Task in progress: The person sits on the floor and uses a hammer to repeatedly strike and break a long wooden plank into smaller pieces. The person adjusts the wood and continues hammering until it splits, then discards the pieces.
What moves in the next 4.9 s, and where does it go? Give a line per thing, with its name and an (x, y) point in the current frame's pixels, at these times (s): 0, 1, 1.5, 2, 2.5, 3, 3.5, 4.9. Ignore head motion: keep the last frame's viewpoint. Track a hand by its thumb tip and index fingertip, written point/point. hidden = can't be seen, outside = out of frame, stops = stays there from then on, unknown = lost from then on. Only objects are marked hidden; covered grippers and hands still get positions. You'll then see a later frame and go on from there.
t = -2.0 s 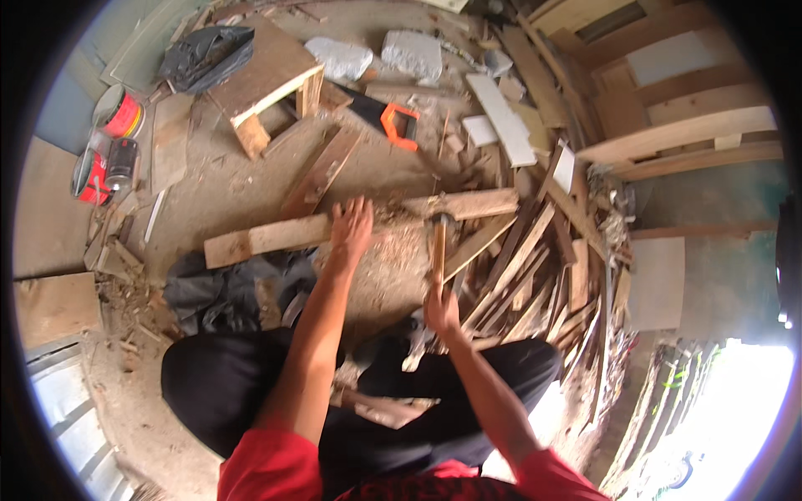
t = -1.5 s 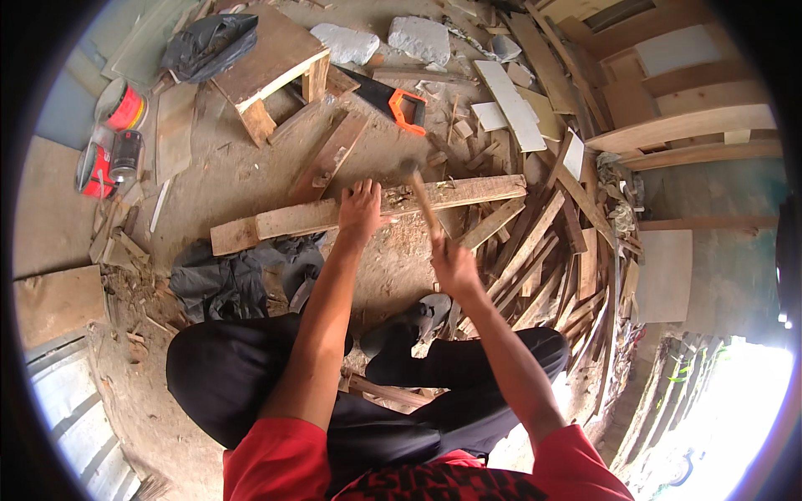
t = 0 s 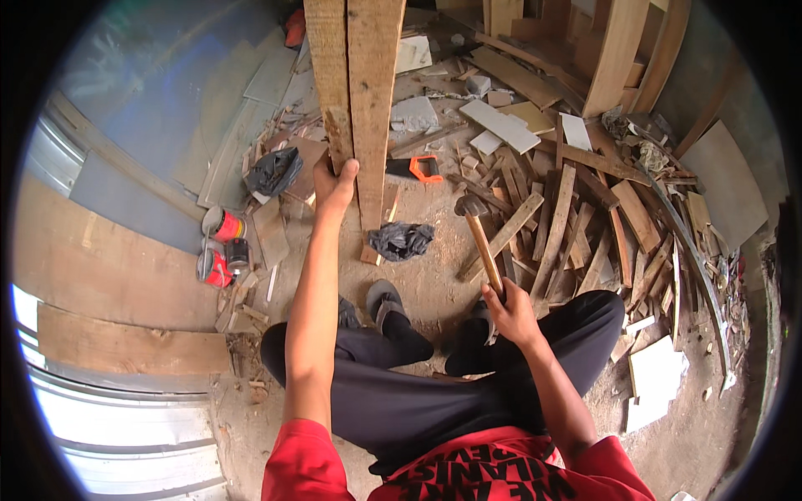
claw hammer with wooden handle: (482, 244) (464, 311) (464, 311) (464, 311) (464, 311) (464, 311) hidden (477, 296)
long wooden plank: (356, 106) (296, 192) (299, 191) (312, 184) (290, 198) (267, 208) (255, 216) (227, 239)
small crumpled black plastic bag: (401, 239) (387, 271) (395, 275) (389, 271) (411, 282) (434, 286) (434, 307) hidden
left hand: (357, 162)/(348, 144) (292, 188)/(280, 193) (289, 186)/(285, 187) (305, 177)/(297, 183) (269, 183)/(274, 180) (229, 197)/(243, 188) (209, 207)/(222, 194) (188, 243)/(201, 235)
right hand: (485, 288)/(495, 299) (371, 292)/(376, 285) (395, 291)/(397, 286) (384, 286)/(391, 274) (418, 304)/(425, 300) (439, 280)/(441, 273) (412, 294)/(428, 285) (475, 326)/(487, 299)

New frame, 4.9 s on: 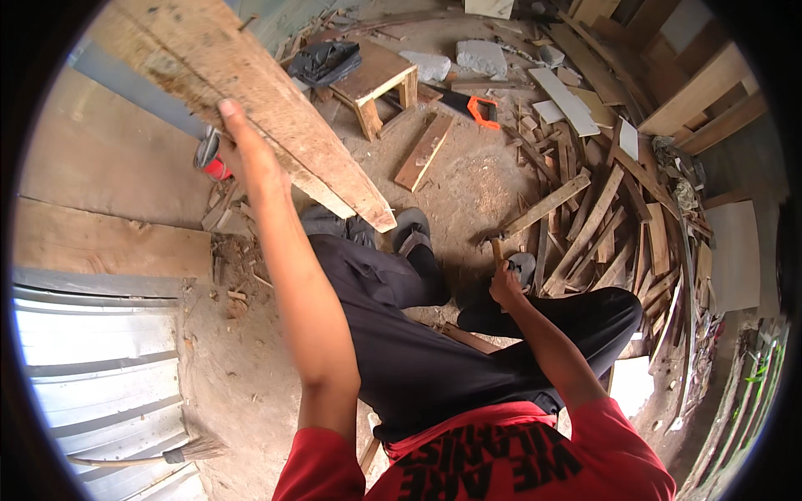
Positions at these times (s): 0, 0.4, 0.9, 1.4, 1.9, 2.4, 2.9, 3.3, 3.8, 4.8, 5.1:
claw hammer with wooden handle: (497, 254) (448, 247) (469, 232) (479, 237) (516, 258) (507, 250) (528, 248) (545, 275) (531, 271) (499, 242) (513, 181)
long wooden plank: (269, 113) (363, 82) (443, 65) (413, 69) (461, 71) (500, 124) (476, 181) (440, 218) (439, 213) (440, 195) (444, 182)
left hand: (218, 104)/(229, 104) (334, 53)/(333, 55) (433, 55)/(413, 48) (391, 49)/(380, 50) (467, 81)/(426, 76) (492, 148)/(448, 108) (474, 194)/(449, 154) (448, 219)/(425, 202) (445, 205)/(418, 199) (446, 197)/(434, 177) (449, 167)/(429, 171)
right hand: (488, 284)/(506, 261) (458, 262)/(462, 270) (469, 236)/(473, 244) (489, 247)/(490, 255) (512, 266)/(510, 274) (505, 269)/(514, 261) (520, 258)/(524, 263) (543, 270)/(539, 274) (531, 295)/(527, 298) (503, 265)/(501, 259) (532, 188)/(518, 179)

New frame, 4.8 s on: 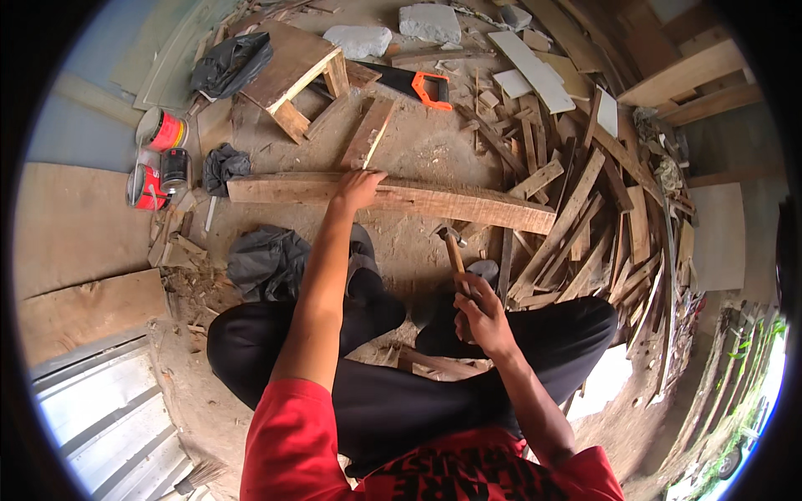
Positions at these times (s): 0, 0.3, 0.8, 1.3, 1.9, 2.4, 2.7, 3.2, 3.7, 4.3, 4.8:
claw hammer with wooden handle: (456, 263) (467, 202) (496, 161) (592, 186) (551, 180) (390, 169) (392, 194) stops
long wooden plank: (388, 195) (392, 179) (395, 185) (377, 189) (379, 194) (371, 201) (375, 203) (379, 198) (377, 202) stops
left hand: (396, 198)/(382, 173) (397, 163)/(374, 167) (399, 192)/(387, 165) (363, 210)/(349, 173) (373, 213)/(361, 180) (367, 178)/(362, 187) (367, 180)/(362, 183) (363, 179)/(358, 186) (348, 182)/(346, 185) (353, 188)/(354, 190) (353, 187)/(354, 193)
right hand: (460, 299)/(459, 284) (493, 228)/(476, 204) (499, 141)/(500, 151) (601, 143)/(597, 150) (552, 138)/(547, 155) (383, 154)/(386, 177) (326, 224)/(344, 220) (336, 218)/(349, 215) (342, 242)/(357, 242) (326, 224)/(340, 228) (339, 236)/(355, 235)

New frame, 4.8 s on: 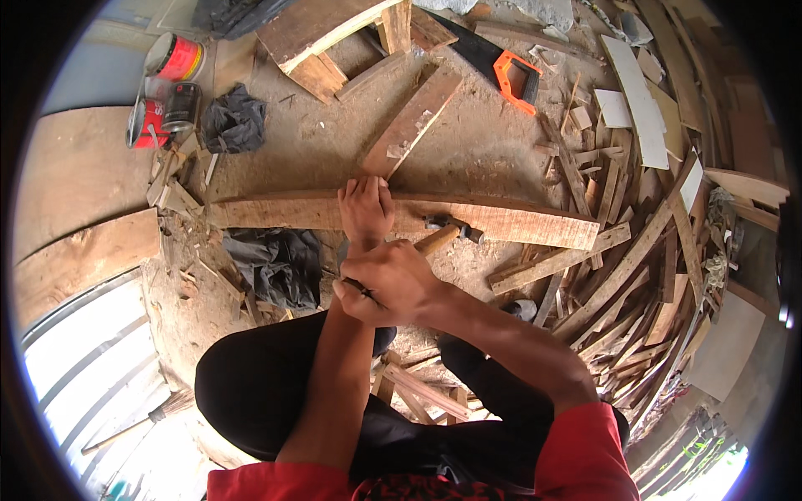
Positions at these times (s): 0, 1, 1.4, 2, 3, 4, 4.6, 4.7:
claw hammer with wooden handle: (430, 244) (434, 244) (422, 244) (426, 245) (431, 256) (420, 267) (461, 332) (463, 356)
long wooden plank: (403, 214) (399, 214) (400, 215) (395, 214) (396, 218) (401, 212) (398, 212) (387, 212)
left hand: (381, 183)/(380, 189) (384, 191)/(383, 191) (354, 180)/(354, 171) (339, 180)/(336, 186) (332, 187)/(332, 193) (308, 194)/(293, 205) (318, 187)/(327, 178) (314, 180)/(324, 165)
right hand: (339, 291)/(361, 286) (358, 305)/(390, 299) (328, 290)/(345, 278) (337, 328)/(376, 321) (359, 335)/(377, 329) (396, 282)/(412, 266) (439, 342)/(455, 321) (441, 360)/(459, 345)

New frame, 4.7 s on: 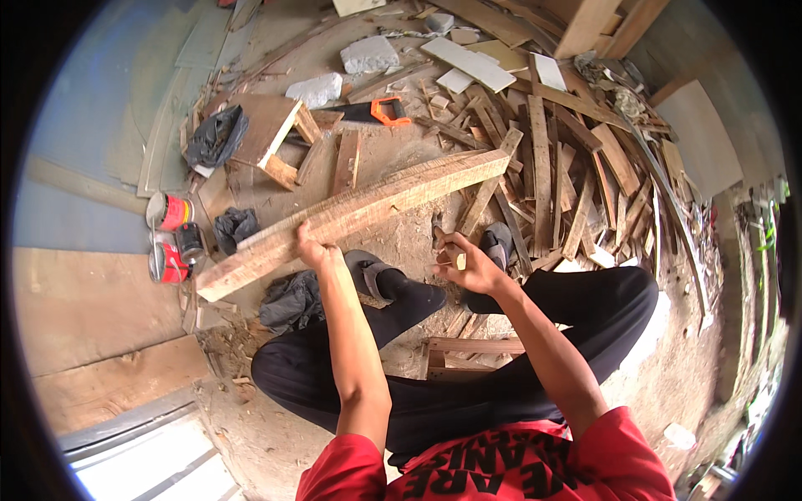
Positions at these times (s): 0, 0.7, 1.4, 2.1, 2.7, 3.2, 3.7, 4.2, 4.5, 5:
claw hammer with wooden handle: (450, 254) (592, 232) (469, 232) (475, 225) (489, 197) (488, 201) (486, 216) (486, 228) (473, 236) (418, 203)
long wooden plank: (355, 215) (393, 108) (417, 103) (413, 102) (470, 115) (481, 102) (455, 95) (555, 93) (520, 94) (380, 121)
left hand: (304, 220)/(306, 216) (402, 77)/(339, 73) (389, 66)/(338, 58) (367, 59)/(280, 67) (423, 59)/(322, 53) (412, 57)/(324, 46) (383, 56)/(311, 45) (461, 74)/(397, 25) (457, 65)/(411, 24) (357, 69)/(328, 63)
right hand: (437, 267)/(441, 250) (603, 228)/(598, 218) (479, 234)/(468, 223) (486, 253)/(476, 229) (526, 204)/(516, 199) (524, 206)/(518, 201) (518, 232)/(508, 225) (508, 256)/(529, 263) (491, 263)/(510, 276) (423, 214)/(433, 225)

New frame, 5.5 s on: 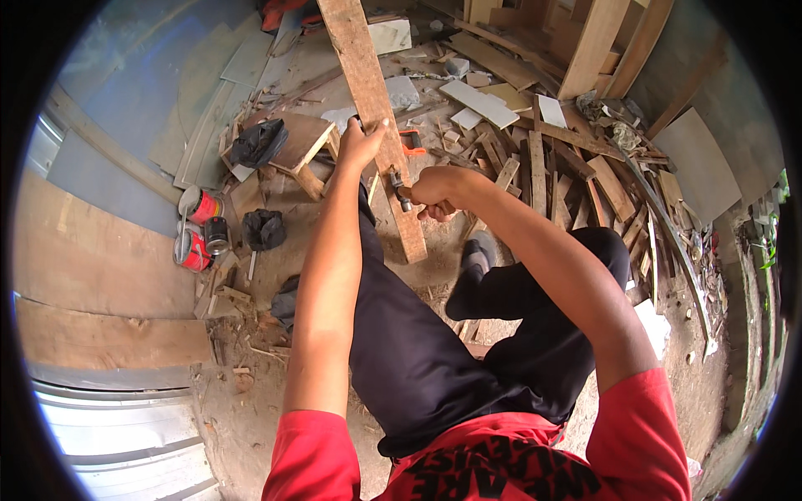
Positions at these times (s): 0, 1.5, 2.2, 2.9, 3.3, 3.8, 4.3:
claw hammer with wooden handle: (409, 192) (462, 183) (479, 214) (484, 178) (429, 175) (401, 184) (397, 192)
long wooden plank: (378, 125) (427, 179) (457, 228) (457, 228) (457, 228) (454, 218) (456, 214)
left hand: (387, 123)/(357, 123) (425, 161)/(412, 172) (427, 209)/(413, 197) (494, 187)/(485, 191) (439, 184)/(436, 186) (417, 179)/(415, 189) (412, 183)/(411, 196)
right hand: (416, 198)/(417, 207) (453, 191)/(461, 187) (475, 212)/(480, 208) (508, 144)/(514, 123) (470, 257)/(482, 274) (450, 285)/(475, 283) (451, 290)/(482, 279)

